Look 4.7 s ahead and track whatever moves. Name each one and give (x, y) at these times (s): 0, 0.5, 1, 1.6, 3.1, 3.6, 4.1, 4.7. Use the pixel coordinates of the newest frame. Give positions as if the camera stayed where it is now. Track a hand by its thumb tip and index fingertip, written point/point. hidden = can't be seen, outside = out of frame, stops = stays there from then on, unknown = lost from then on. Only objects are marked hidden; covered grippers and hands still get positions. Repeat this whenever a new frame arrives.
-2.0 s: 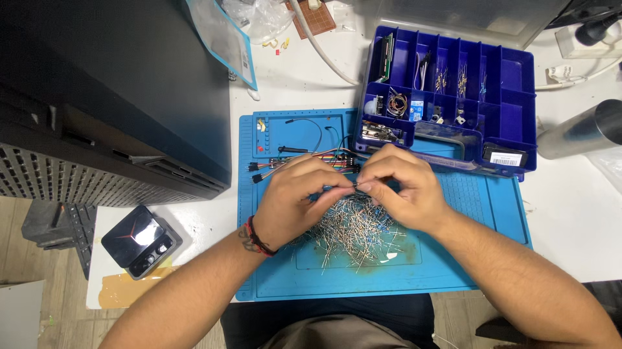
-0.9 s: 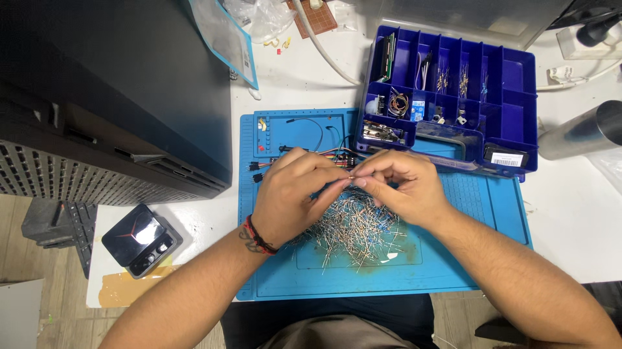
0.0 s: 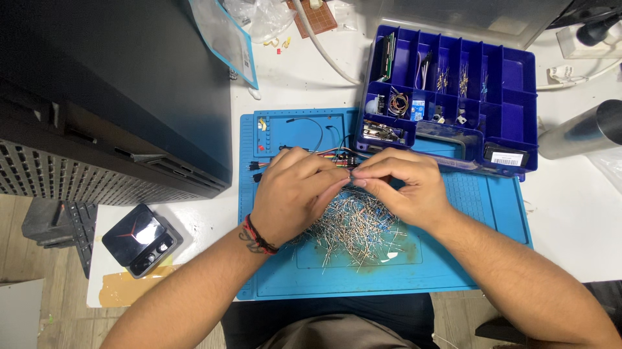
beige resistor: (351, 177) (351, 175) (352, 174) (349, 176) (348, 177) (347, 177) (351, 173) (473, 68)
left hand: (340, 180)/(348, 174) (337, 178)/(346, 173) (336, 179)/(347, 174) (341, 183)/(345, 174) (337, 179)/(340, 175) (336, 178)/(343, 175) (336, 175)/(345, 167) (343, 175)/(339, 164)
right hand: (354, 175)/(353, 177) (356, 172)/(353, 175) (361, 168)/(358, 172) (355, 174)/(353, 176) (358, 174)/(356, 176) (356, 174)/(357, 177) (363, 170)/(363, 176) (481, 76)/(487, 81)

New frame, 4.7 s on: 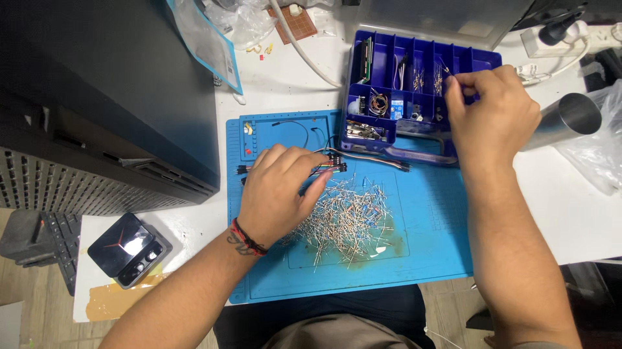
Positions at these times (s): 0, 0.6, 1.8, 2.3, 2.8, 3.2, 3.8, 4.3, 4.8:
left hand: (330, 173)/(325, 163) (320, 190)/(327, 176) (321, 184)/(322, 184) (314, 192)/(322, 184) (314, 195)/(322, 185) (315, 195)/(317, 192) (320, 190)/(319, 189) (325, 184)/(320, 182) (327, 179)/(329, 171)
right hand: (454, 76)/(459, 80) (445, 79)/(458, 52) (337, 200)/(342, 197) (342, 189)/(347, 189) (340, 185)/(348, 189) (338, 192)/(344, 189) (338, 187)/(345, 188) (341, 183)/(341, 178) (341, 178)/(344, 176)

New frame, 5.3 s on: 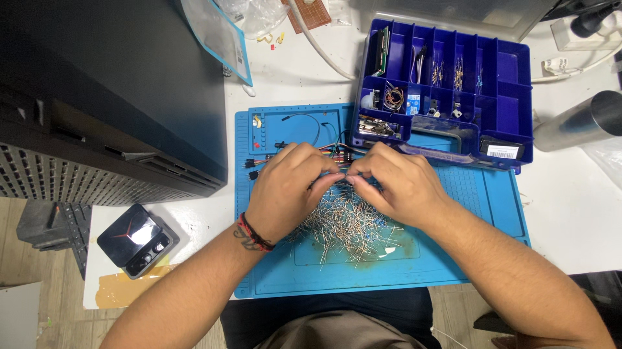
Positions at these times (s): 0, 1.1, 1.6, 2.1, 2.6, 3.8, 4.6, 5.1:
blue resistor: (346, 174) (352, 173) (495, 65) hidden hidden hidden hidden hidden
left hand: (336, 174)/(336, 168) (339, 174)/(350, 169) (338, 170)/(341, 164) (337, 190)/(327, 191) (327, 183)/(326, 184) (324, 185)/(331, 178) (326, 176)/(326, 178) (337, 181)/(334, 178)
right hand: (350, 176)/(350, 173) (356, 175)/(357, 170) (500, 78)/(507, 66) (454, 88)/(458, 73) (347, 187)/(358, 194) (347, 187)/(357, 184) (355, 178)/(350, 169) (354, 177)/(349, 171)

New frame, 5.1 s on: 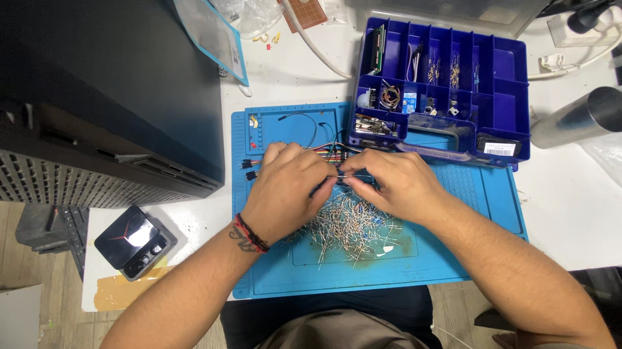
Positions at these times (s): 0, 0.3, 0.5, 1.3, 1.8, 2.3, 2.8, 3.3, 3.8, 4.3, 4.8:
blue resistor: (341, 176) (342, 177) (345, 174) (342, 168) (349, 164) (345, 172) (346, 164) (493, 69) hidden hidden hidden
left hand: (334, 181)/(331, 178) (333, 180)/(333, 177) (329, 177)/(329, 177) (314, 175)/(312, 179) (317, 183)/(316, 182) (338, 180)/(340, 173) (334, 176)/(334, 159) (325, 178)/(325, 172) (329, 193)/(328, 184) (327, 184)/(317, 187) (319, 174)/(314, 178)
right hand: (351, 177)/(346, 170) (354, 176)/(349, 169) (356, 177)/(348, 163) (359, 172)/(348, 143) (361, 162)/(356, 144) (351, 168)/(349, 168) (355, 162)/(355, 162) (498, 77)/(506, 64) (406, 123)/(412, 101) (348, 182)/(354, 182) (347, 183)/(353, 184)

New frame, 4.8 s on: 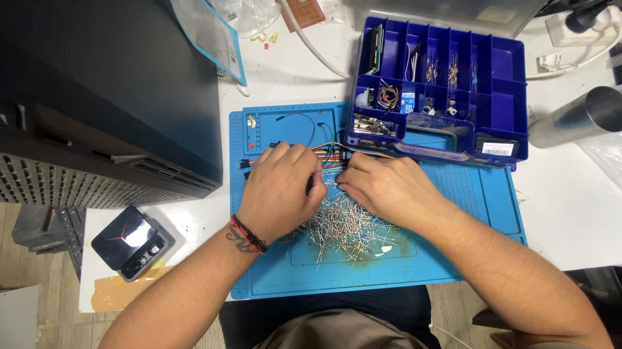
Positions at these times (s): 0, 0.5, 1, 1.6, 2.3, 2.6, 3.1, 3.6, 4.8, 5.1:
thin silver wire lead: hidden hidden (336, 181) (341, 172) (465, 113) (509, 92) (498, 121) stops
left hand: (318, 174)/(312, 177) (317, 177)/(313, 179) (329, 196)/(328, 184) (330, 177)/(330, 175) (328, 173)/(329, 172) (334, 180)/(331, 170) (328, 174)/(332, 161) (331, 180)/(339, 162) (332, 179)/(332, 178) (332, 178)/(334, 173)
right hand: (345, 183)/(351, 184) (341, 183)/(352, 186) (345, 179)/(352, 179) (353, 170)/(356, 167) (473, 97)/(467, 92) (511, 106)/(517, 99) (343, 192)/(346, 173) (345, 176)/(349, 175) (344, 172)/(343, 173) (348, 170)/(346, 174)

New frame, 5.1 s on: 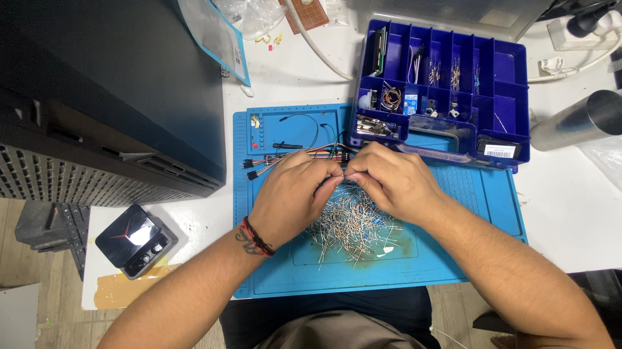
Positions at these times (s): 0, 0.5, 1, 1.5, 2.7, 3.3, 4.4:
right hand: (351, 170)/(349, 174) (353, 167)/(353, 169) (350, 173)/(350, 174) (348, 176)/(350, 173) (349, 169)/(347, 172) (356, 172)/(360, 167) (351, 169)/(350, 168)

